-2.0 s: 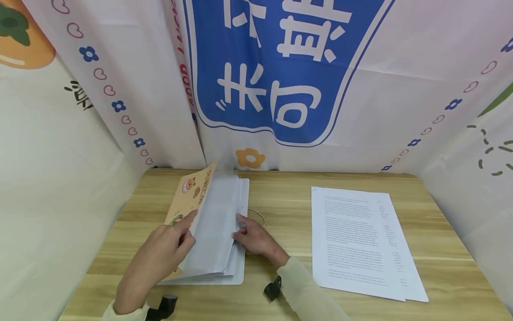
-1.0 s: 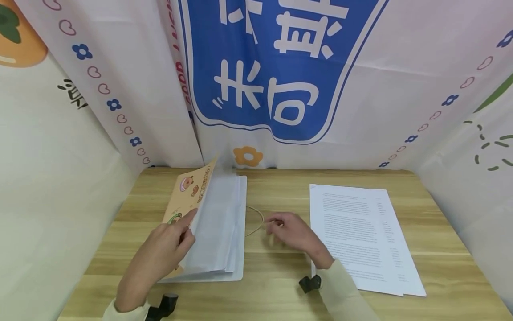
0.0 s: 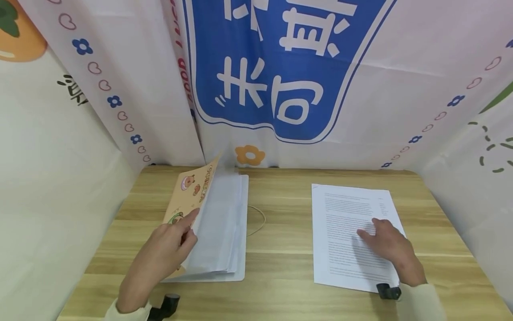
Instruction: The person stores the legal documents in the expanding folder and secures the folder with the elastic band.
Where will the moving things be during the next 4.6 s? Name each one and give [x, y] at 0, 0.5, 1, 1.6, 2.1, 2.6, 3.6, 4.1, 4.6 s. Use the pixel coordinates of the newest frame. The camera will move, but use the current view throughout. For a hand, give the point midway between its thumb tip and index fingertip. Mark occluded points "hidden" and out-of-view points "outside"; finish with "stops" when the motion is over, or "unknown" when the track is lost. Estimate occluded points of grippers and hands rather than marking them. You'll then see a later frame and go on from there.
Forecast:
right hand: [360, 226] [369, 232] [371, 235] [371, 236] [371, 237] [370, 235] [370, 228] stops

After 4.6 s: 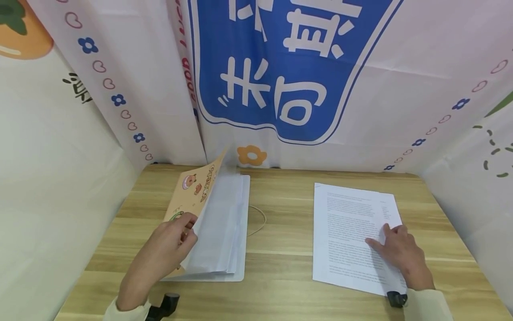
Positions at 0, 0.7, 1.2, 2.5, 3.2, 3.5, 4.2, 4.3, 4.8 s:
white printed document: [354, 235] [352, 234] [352, 234] [351, 226] [329, 228] [319, 230] [292, 233] [290, 234] [278, 231]
right hand: [369, 232] [369, 237] [368, 237] [378, 222] [351, 217] [340, 216] [314, 216] [311, 217] [301, 214]

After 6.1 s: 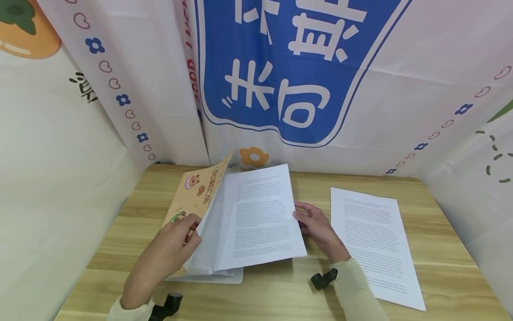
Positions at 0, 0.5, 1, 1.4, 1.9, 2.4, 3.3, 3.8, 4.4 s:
white printed document: [256, 218] [251, 215] [244, 218] [237, 220] [229, 221] [225, 221] [220, 223] [217, 224] hidden
right hand: [285, 208] [281, 208] [275, 210] [268, 212] [260, 214] [251, 211] [238, 213] [231, 215] [228, 217]

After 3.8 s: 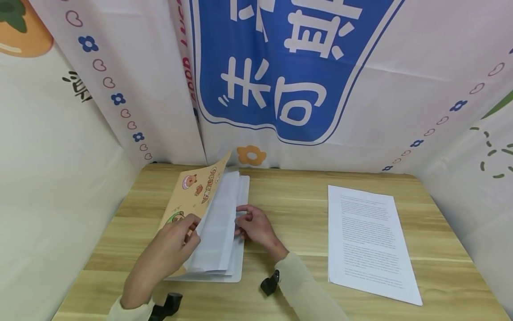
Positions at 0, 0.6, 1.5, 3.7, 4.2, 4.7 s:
right hand: [229, 214] [225, 216] [237, 215] [382, 237] [381, 241] [380, 244]

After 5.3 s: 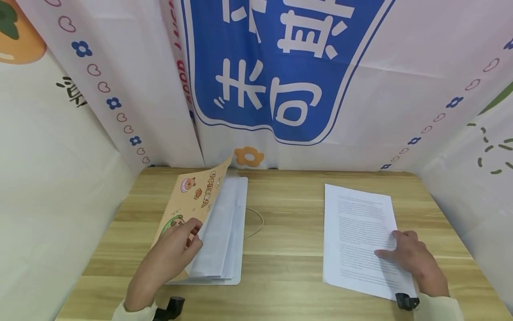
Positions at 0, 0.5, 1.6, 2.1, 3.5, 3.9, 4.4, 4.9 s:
white printed document: [364, 238] [361, 238] [337, 223] [308, 225] [264, 223] [252, 223] [244, 220] [237, 221]
left hand: [194, 234] [194, 234] [196, 235] [197, 239] [205, 243] [206, 244] stops
right hand: [378, 241] [390, 233] [360, 226] [333, 222] [289, 216] [280, 216] [275, 213] [264, 215]

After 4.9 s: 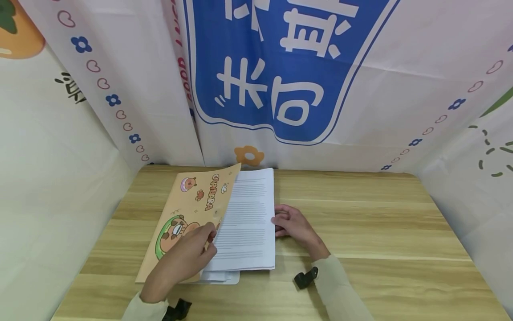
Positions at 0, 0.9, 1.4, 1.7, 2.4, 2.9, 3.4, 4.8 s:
white printed document: [237, 221] [233, 226] [229, 227] [227, 228] [224, 234] hidden hidden hidden
left hand: [208, 241] [207, 243] [208, 243] [208, 243] [210, 243] [212, 245] [218, 247] [211, 232]
right hand: [264, 214] [244, 217] [234, 217] [229, 216] [223, 218] [224, 218] [245, 210] [250, 212]

